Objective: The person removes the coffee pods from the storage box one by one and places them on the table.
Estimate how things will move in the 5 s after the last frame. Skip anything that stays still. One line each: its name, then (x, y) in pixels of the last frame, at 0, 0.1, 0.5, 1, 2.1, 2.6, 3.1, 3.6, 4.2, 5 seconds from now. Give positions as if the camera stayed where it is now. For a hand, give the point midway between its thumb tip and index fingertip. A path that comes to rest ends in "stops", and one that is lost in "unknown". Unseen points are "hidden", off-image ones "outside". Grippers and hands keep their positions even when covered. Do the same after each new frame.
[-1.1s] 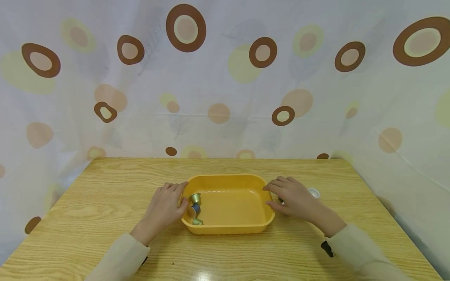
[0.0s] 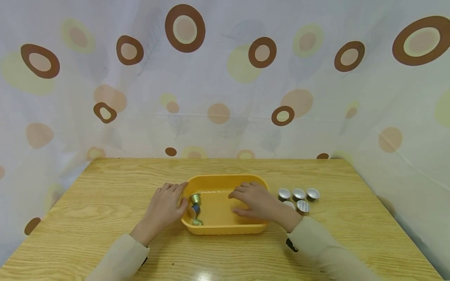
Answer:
right hand: (236, 202) (233, 203) (223, 205) (212, 208) (202, 216) (202, 217) (200, 218) (200, 218) (201, 220) (204, 220)

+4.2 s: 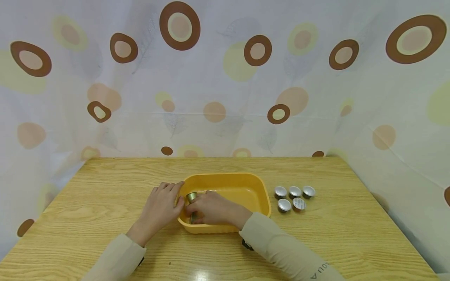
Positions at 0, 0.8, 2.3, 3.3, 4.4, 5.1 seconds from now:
pale green coffee pod: (193, 219) (196, 216) (203, 212) (214, 209) (232, 202) (248, 194)
right hand: (197, 219) (200, 219) (206, 212) (217, 209) (233, 199) (249, 193)

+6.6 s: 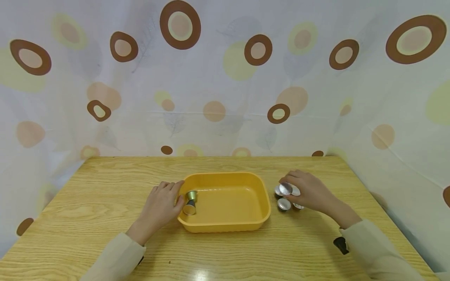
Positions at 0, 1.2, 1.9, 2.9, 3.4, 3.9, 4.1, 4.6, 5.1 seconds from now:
pale green coffee pod: (285, 189) (313, 197) (314, 203) stops
right hand: (285, 189) (312, 197) (314, 203) (312, 203) (313, 203) (309, 198) (305, 196) (292, 193) (278, 189)

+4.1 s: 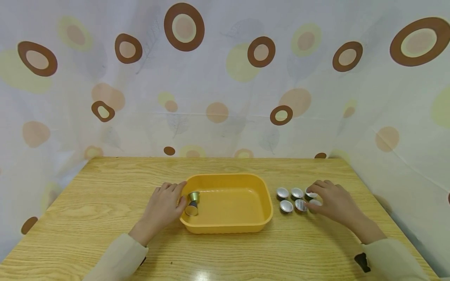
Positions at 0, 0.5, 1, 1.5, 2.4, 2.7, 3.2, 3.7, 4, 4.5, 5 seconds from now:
right hand: (307, 198) (294, 194) (280, 191) (264, 192) (236, 198) (228, 200) (215, 202) (205, 203) (203, 205) (201, 207) (199, 208)

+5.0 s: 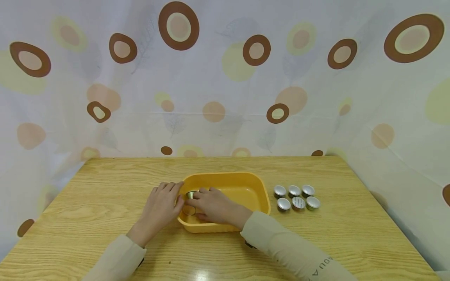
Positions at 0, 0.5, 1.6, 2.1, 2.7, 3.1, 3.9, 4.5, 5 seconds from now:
dark blue coffee pod: (189, 209) (189, 210) (191, 212) (193, 213) (196, 214) (196, 214) (200, 212) (210, 208) (221, 202)
right hand: (196, 207) (198, 209) (199, 210) (199, 209) (202, 211) (201, 211) (204, 209) (214, 205) (225, 203)

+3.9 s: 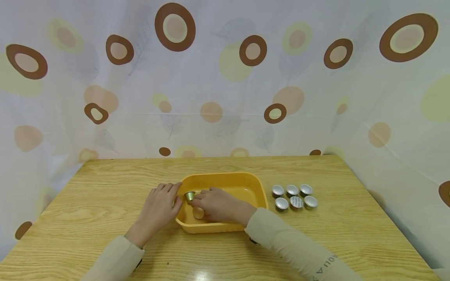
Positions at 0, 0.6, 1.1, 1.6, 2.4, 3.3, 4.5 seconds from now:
dark blue coffee pod: (198, 212) (208, 208) (219, 203) (232, 200) (252, 191) (271, 190) (282, 210)
right hand: (202, 209) (212, 206) (223, 203) (236, 199) (255, 191) (274, 190) (284, 208)

